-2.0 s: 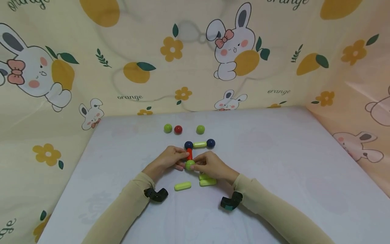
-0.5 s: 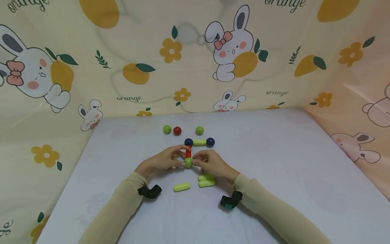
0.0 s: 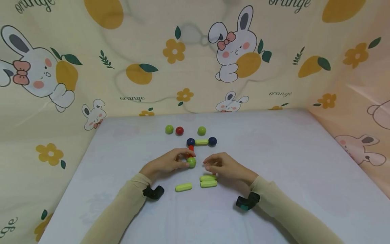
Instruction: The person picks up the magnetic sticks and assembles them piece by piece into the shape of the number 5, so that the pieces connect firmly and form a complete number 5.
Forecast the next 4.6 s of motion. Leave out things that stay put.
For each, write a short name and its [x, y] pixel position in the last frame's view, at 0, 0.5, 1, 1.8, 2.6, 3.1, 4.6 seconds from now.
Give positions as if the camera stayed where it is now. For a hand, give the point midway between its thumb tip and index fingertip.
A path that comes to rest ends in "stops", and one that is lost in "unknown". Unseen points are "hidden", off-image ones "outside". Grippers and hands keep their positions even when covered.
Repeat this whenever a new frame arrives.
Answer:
lime green magnetic stick: [208, 178] [208, 178] [209, 178] [208, 171] [205, 162] stops
right hand: [208, 166] [213, 176] [214, 177] [213, 170] [211, 161] stops

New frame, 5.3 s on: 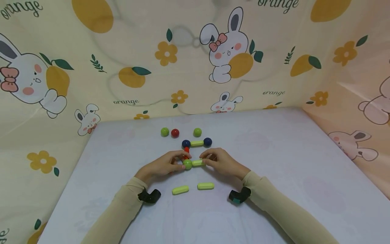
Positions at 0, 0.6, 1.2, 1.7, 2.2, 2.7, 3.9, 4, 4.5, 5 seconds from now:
green magnetic ball: [197, 132] [197, 132] [197, 132] [197, 132] [197, 132] [197, 132] [201, 131] [202, 132] [205, 136] [208, 141]
right hand: [205, 160] [208, 155] [212, 145] [211, 133] [202, 128] [199, 131] [204, 130] [204, 131] [207, 135] [210, 140]

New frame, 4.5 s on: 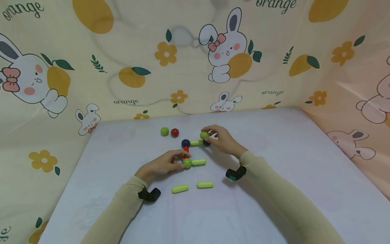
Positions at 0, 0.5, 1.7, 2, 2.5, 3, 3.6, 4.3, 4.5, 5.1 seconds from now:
green magnetic ball: [204, 136] [207, 140] [210, 160] [210, 160] [210, 157] [207, 153] stops
left hand: [192, 161] [192, 162] [192, 161] [192, 162] [192, 159] [190, 154] stops
right hand: [207, 135] [210, 139] [213, 159] [213, 160] [212, 156] [211, 152] [211, 161] [208, 185] stops

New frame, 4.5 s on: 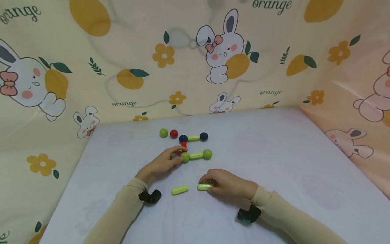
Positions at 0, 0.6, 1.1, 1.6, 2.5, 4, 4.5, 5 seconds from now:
lime green magnetic stick: [205, 186] [206, 184] [205, 178] [206, 176] [210, 167] [211, 164] stops
right hand: [208, 187] [209, 186] [208, 179] [208, 176] [213, 167] [214, 163] [214, 163] [214, 157]

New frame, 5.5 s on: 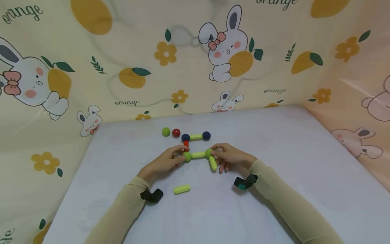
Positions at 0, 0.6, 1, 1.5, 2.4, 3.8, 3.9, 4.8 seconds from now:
green magnetic ball: [166, 131] [166, 131] [166, 131] [166, 131] [165, 132] [161, 137] [162, 137] [174, 142]
left hand: [191, 154] [189, 154] [176, 145] [164, 127] [171, 133] [167, 136] [167, 136] [180, 141]

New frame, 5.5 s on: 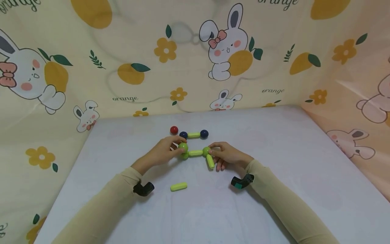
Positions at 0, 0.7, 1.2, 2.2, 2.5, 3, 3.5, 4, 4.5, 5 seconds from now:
green magnetic ball: [183, 148] [194, 159] [203, 165] [214, 172] [214, 174] [212, 174] stops
left hand: [189, 146] [201, 159] [209, 165] [221, 173] [221, 173] [214, 168] [198, 162] [187, 173] [183, 185] [186, 181]
right hand: [211, 150] [211, 150] [211, 151] [212, 150] [211, 150] [211, 151] [212, 151] [216, 155] [217, 173] [214, 173]

